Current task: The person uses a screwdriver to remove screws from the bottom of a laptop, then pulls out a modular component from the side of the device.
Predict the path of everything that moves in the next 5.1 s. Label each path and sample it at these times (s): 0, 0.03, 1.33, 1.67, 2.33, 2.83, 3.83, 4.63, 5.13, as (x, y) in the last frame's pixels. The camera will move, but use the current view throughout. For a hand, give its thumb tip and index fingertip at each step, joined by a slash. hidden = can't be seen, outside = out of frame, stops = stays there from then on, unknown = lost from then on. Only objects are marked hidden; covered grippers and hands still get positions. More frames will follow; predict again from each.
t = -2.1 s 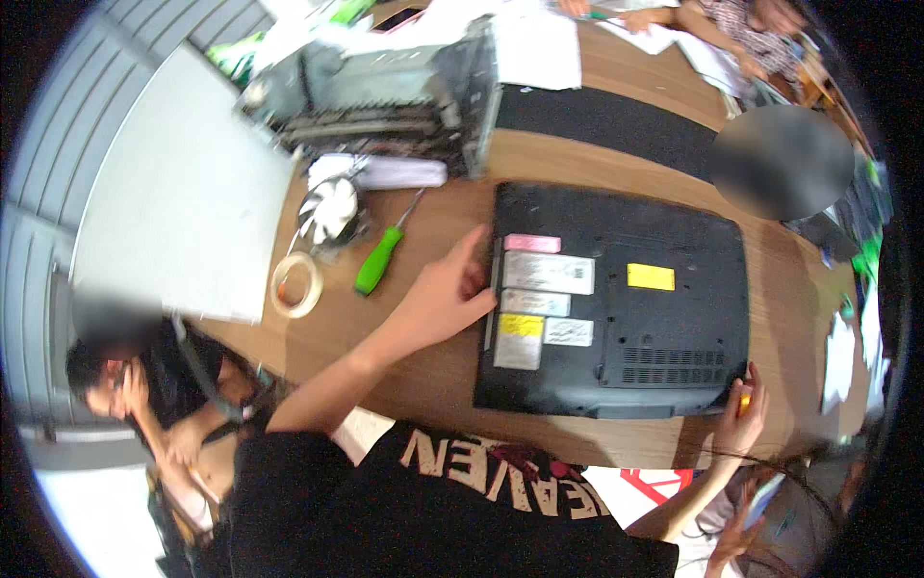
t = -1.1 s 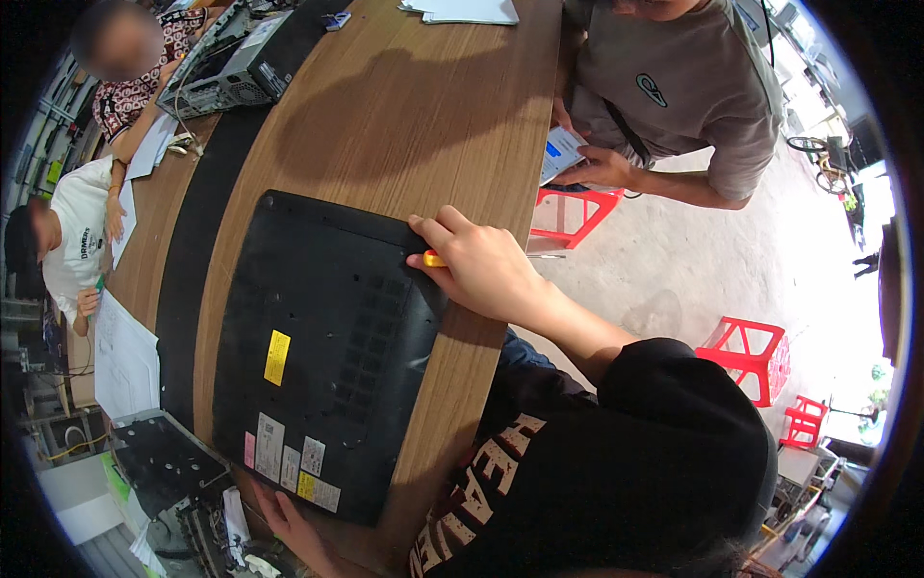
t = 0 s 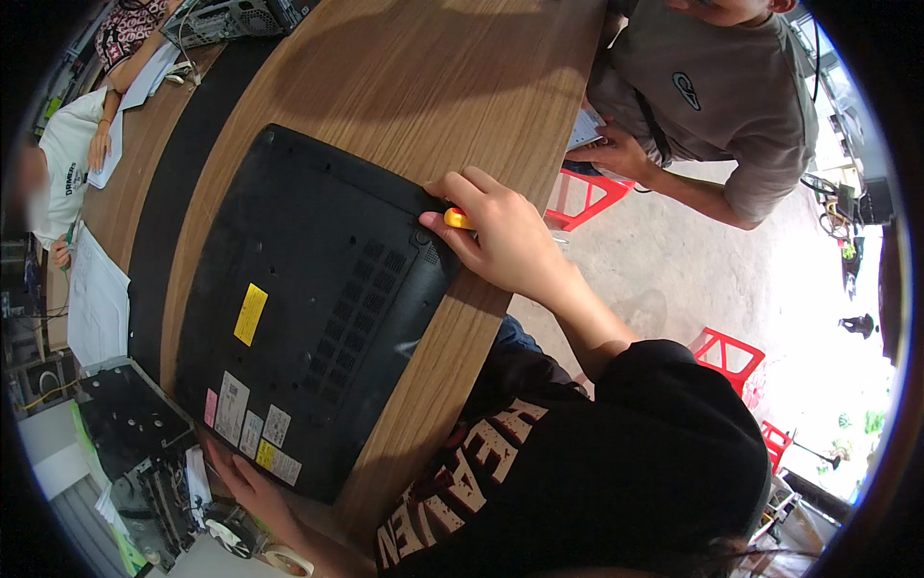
yellow and red screwdriver: (458, 218) (458, 219) (459, 220) (461, 219) (475, 209) (506, 174) (505, 170) (507, 177) (500, 178)
left hand: (233, 457)/(208, 438) (233, 456)/(208, 438) (236, 463)/(207, 444) (240, 461)/(213, 446) (254, 451)/(218, 434) (256, 441)/(219, 429) (254, 453)/(241, 442) (251, 441)/(243, 431) (264, 423)/(250, 421)
right hand: (425, 221)/(440, 196) (426, 221)/(440, 196) (426, 220)/(440, 193) (431, 224)/(440, 194) (457, 160)/(417, 167) (479, 120)/(440, 130) (475, 113)/(439, 121) (481, 117)/(443, 126) (472, 128)/(440, 132)

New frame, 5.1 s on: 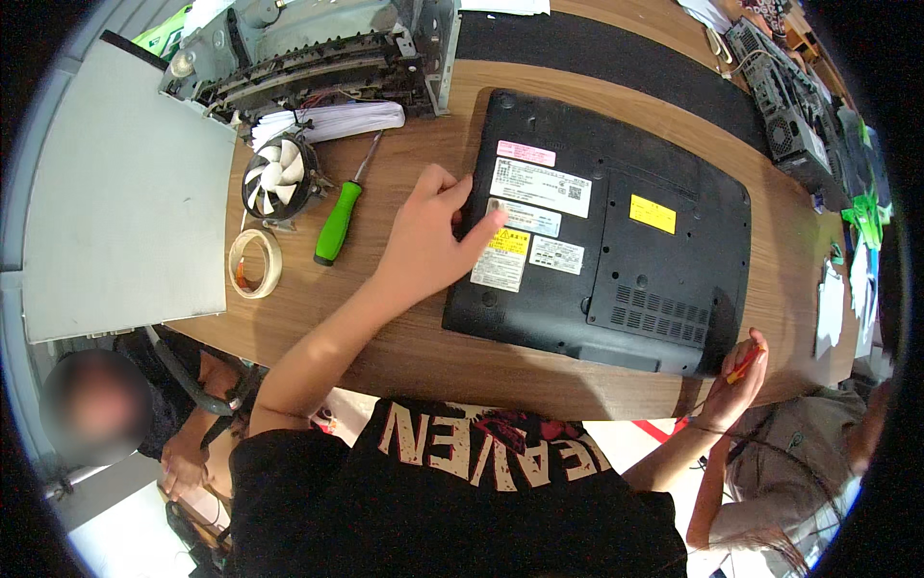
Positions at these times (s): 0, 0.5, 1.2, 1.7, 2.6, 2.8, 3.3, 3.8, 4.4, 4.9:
yellow and red screwdriver: (733, 377) (739, 374) (751, 350) (748, 348) (745, 347) (748, 339) (743, 352) (739, 352) (736, 350) (726, 342)
left hand: (503, 222)/(474, 194) (449, 223)/(469, 196) (460, 240)/(480, 206) (445, 234)/(460, 227) (456, 223)/(458, 216) (466, 193)/(470, 162) (516, 204)/(533, 153) (559, 189)/(578, 181) (550, 185)/(571, 174) (547, 161)/(561, 156)
right hand: (762, 352)/(752, 328) (767, 350)/(755, 330) (741, 339)/(743, 319) (748, 341)/(742, 325) (743, 344)/(738, 329) (753, 341)/(748, 323) (736, 343)/(730, 331) (733, 344)/(728, 329) (730, 342)/(725, 329) (721, 332)/(717, 319)

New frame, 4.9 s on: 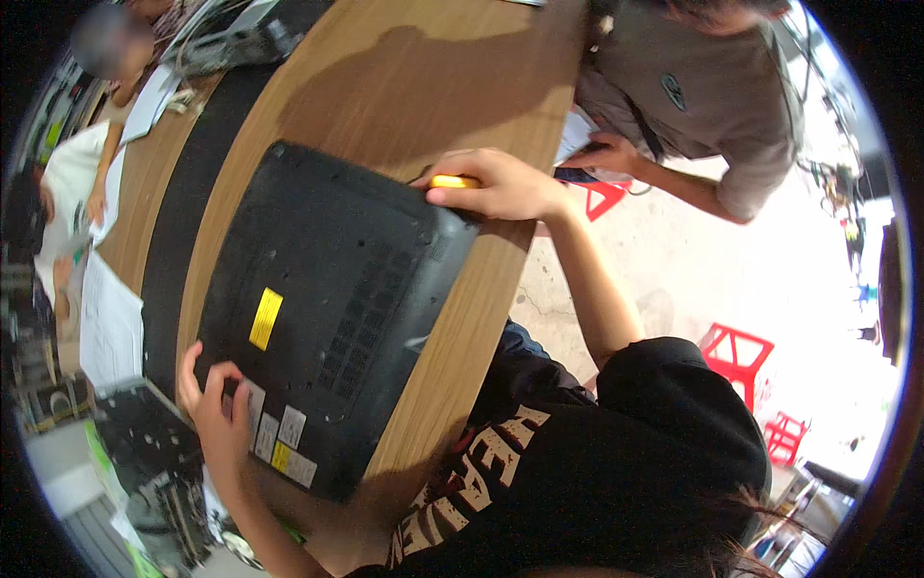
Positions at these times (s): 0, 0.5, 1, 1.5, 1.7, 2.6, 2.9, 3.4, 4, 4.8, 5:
yellow and red screwdriver: (453, 182) (449, 186) (451, 184) (438, 188) (415, 189) (399, 172) (306, 56) (283, 23) (243, 77) (231, 91) (233, 86)
left hand: (236, 388)/(231, 380) (232, 391)/(227, 380) (232, 388)/(229, 380) (229, 392)/(226, 384) (235, 378)/(227, 371) (240, 371)/(230, 371) (236, 372)/(227, 369) (251, 387)/(242, 385) (255, 392)/(242, 389) (249, 396)/(242, 392) (249, 395)/(241, 391)
right hand: (431, 200)/(426, 188) (427, 201)/(426, 194) (428, 201)/(426, 191) (420, 208)/(417, 194) (402, 211)/(403, 198) (392, 196)/(395, 180) (289, 74)/(291, 71) outside (214, 51)/(222, 46) (213, 80)/(215, 69) (224, 66)/(213, 60)

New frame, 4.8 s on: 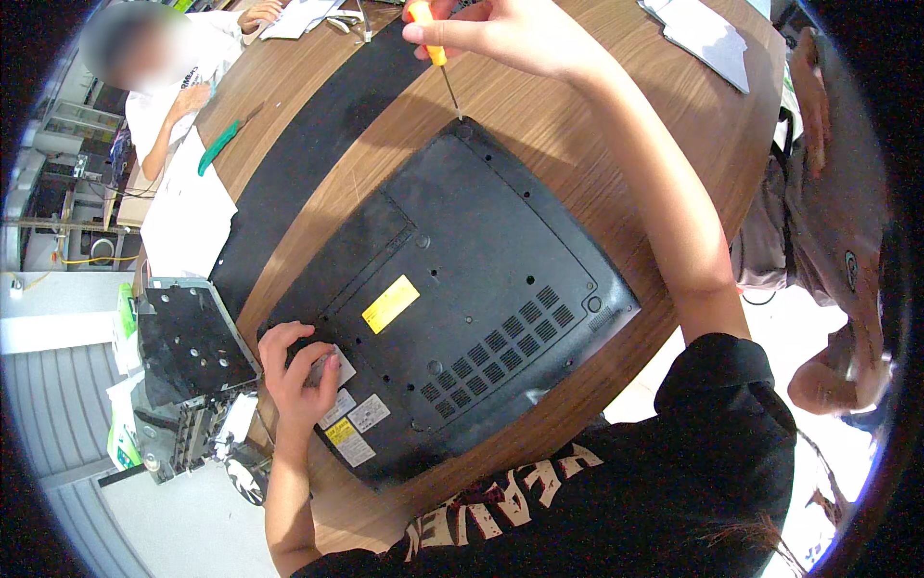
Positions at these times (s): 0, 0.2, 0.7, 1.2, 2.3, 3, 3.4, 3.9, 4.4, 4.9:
yellow and red screwdriver: (436, 52) (440, 48) (461, 48) (451, 50) (417, 46) (429, 49) (404, 38) (403, 38) (413, 49) (397, 62)
left hand: (330, 357)/(325, 351) (330, 356)/(325, 350) (329, 353)/(322, 350) (329, 353)/(322, 349) (427, 54)/(430, 51) (435, 52)/(440, 56) (420, 47)/(422, 55) (413, 51)/(424, 46) (429, 67)/(433, 71) (421, 73)/(416, 80)
right hand: (418, 30)/(422, 19) (436, 20)/(423, 7) (448, 15)/outside (443, 17)/(441, 7) (391, 36)/(401, 16) (411, 30)/(404, 25) (378, 18)/outside (381, 18)/(370, 16) (382, 40)/(406, 11) (365, 56)/(360, 31)

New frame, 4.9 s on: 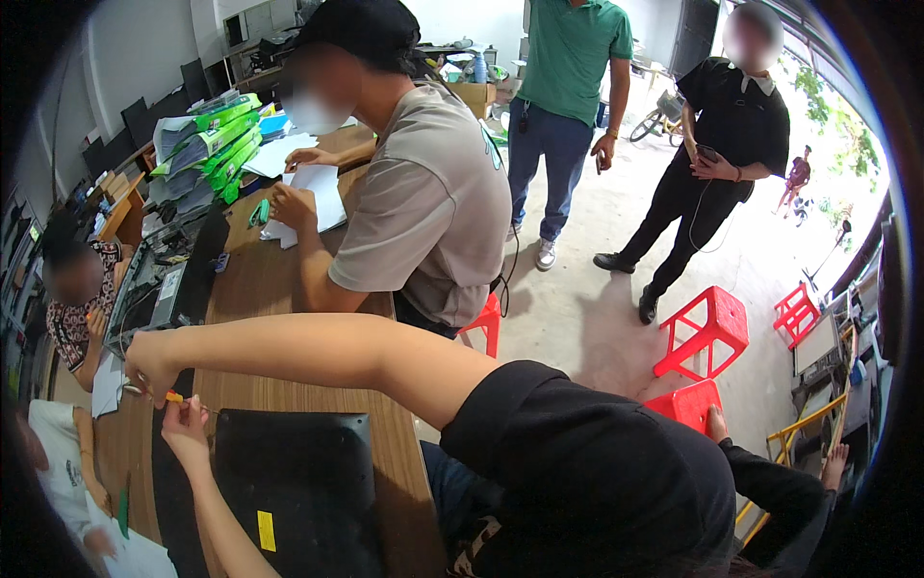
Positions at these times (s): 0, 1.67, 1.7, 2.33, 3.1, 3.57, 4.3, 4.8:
yellow and red screwdriver: (176, 399) (181, 385) (181, 384) (176, 382) (174, 382) (169, 379) (177, 380) (182, 346)
left hand: (192, 397)/(194, 404) (202, 394)/(196, 384) (202, 394)/(196, 383) (204, 395)/(203, 394) (210, 404)/(206, 403) (210, 405)/(203, 397) (216, 408)/(208, 402) outside
right hand: (159, 405)/(147, 390) (172, 378)/(156, 389) (173, 377)/(157, 390) (180, 383)/(153, 386) (180, 391)/(159, 383) (172, 393)/(151, 377) (198, 403)/(160, 360) (190, 363)/(162, 337)

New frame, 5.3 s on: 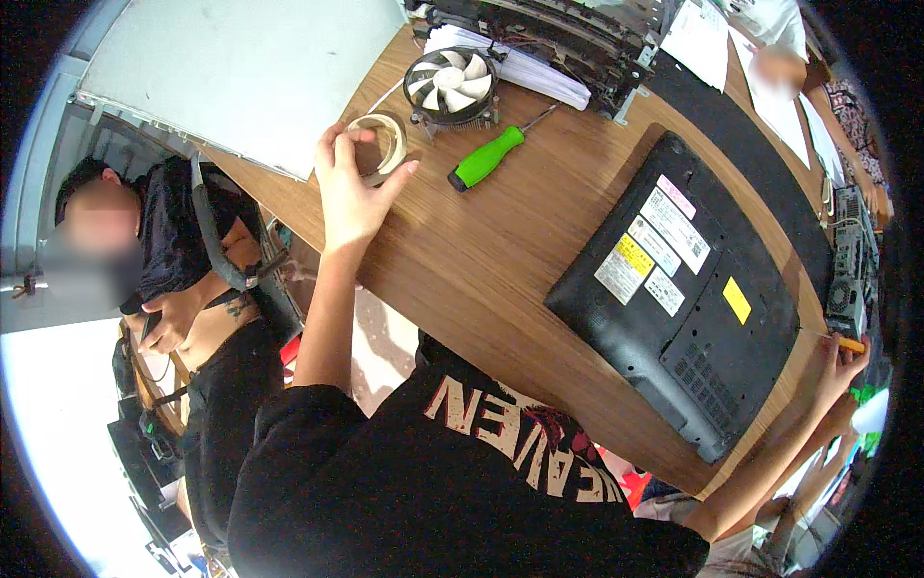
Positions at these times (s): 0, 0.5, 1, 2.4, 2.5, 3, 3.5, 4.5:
yellow and red screwdriver: (846, 344) (853, 341) (853, 339) (849, 339) (848, 332) (835, 337) (827, 325) (749, 327)
roll of masking tape: (374, 147) (392, 161) (531, 202) (558, 214) stops
left hand: (406, 164)/(370, 134) (428, 209)/(415, 202) (527, 253)/(525, 242) (522, 223)/(527, 187) (518, 217)/(522, 188) (492, 194)/(496, 179) (588, 262)/(606, 235) (546, 217)/(558, 208)
right hand: (838, 334)/(858, 334) (842, 332)/(865, 328) (855, 341)/(865, 328) (845, 325)/(865, 326) (844, 321)/(866, 316) (844, 346)/(865, 340) (839, 335)/(865, 328) (769, 339)/(814, 318)

